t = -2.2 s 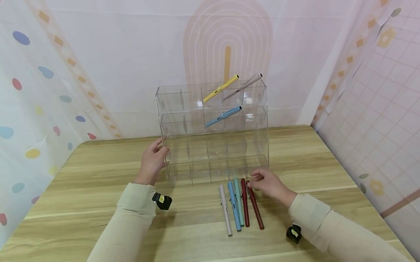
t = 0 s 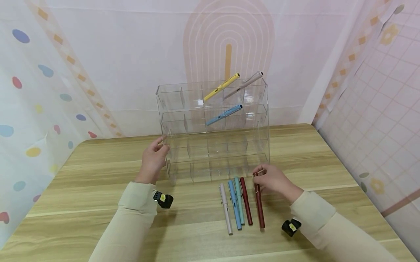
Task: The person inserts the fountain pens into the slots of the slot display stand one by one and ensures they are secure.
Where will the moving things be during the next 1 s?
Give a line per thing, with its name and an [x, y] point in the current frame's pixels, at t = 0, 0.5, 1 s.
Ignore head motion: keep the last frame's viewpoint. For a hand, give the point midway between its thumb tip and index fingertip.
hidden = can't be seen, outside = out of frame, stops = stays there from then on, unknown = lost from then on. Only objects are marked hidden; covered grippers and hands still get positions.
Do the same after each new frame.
dark red fountain pen: [259, 202] [260, 185] [264, 158]
right hand: [243, 176] [250, 160] [265, 140]

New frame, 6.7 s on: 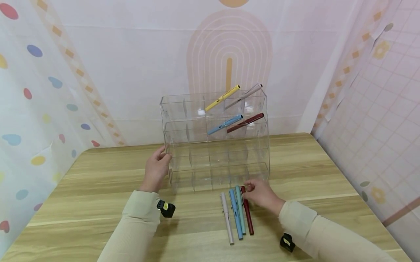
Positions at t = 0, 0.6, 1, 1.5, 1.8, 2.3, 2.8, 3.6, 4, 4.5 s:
dark red fountain pen: [247, 210] [248, 211] [250, 213] [252, 215] [254, 214] [254, 203] [252, 184] [243, 156] [242, 146] [239, 143]
right hand: [233, 190] [232, 192] [233, 193] [233, 194] [236, 190] [240, 179] [246, 162] [249, 142] [248, 138] [243, 137]

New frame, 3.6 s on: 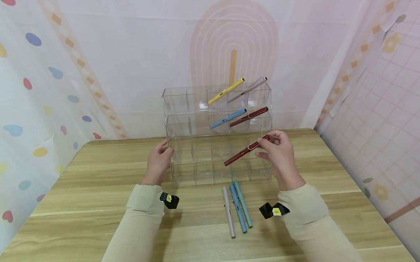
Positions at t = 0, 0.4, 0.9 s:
dark red fountain pen: [246, 151] [245, 141] [242, 138]

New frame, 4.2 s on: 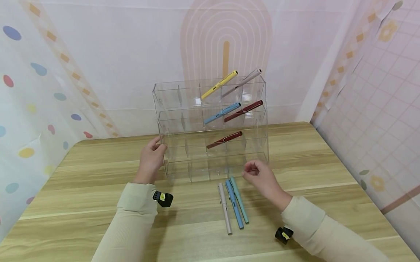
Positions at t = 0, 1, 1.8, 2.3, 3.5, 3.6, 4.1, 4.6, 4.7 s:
mint green fountain pen: [240, 200] [240, 200] [242, 202] [243, 204] [249, 187] [250, 184] [253, 165] [260, 146] [262, 140]
right hand: [234, 170] [225, 183] [224, 183] [223, 185] [237, 162] [239, 159] [251, 144] [263, 129] [267, 125]

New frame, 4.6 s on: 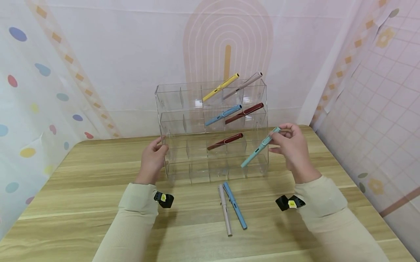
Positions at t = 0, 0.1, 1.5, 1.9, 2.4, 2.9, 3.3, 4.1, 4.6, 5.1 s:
mint green fountain pen: [261, 148] [263, 142] [254, 134] [251, 136] [247, 139] stops
right hand: [263, 131] [267, 127] [259, 128] [254, 131] [250, 133] [247, 134] [248, 134] [249, 153] [233, 172] [220, 182]

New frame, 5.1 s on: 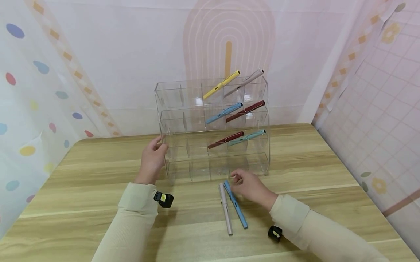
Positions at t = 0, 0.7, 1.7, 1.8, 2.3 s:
blue fountain pen: [236, 205] [236, 205] [241, 207] [241, 206] [239, 191]
right hand: [220, 181] [216, 186] [219, 186] [220, 184] [228, 167]

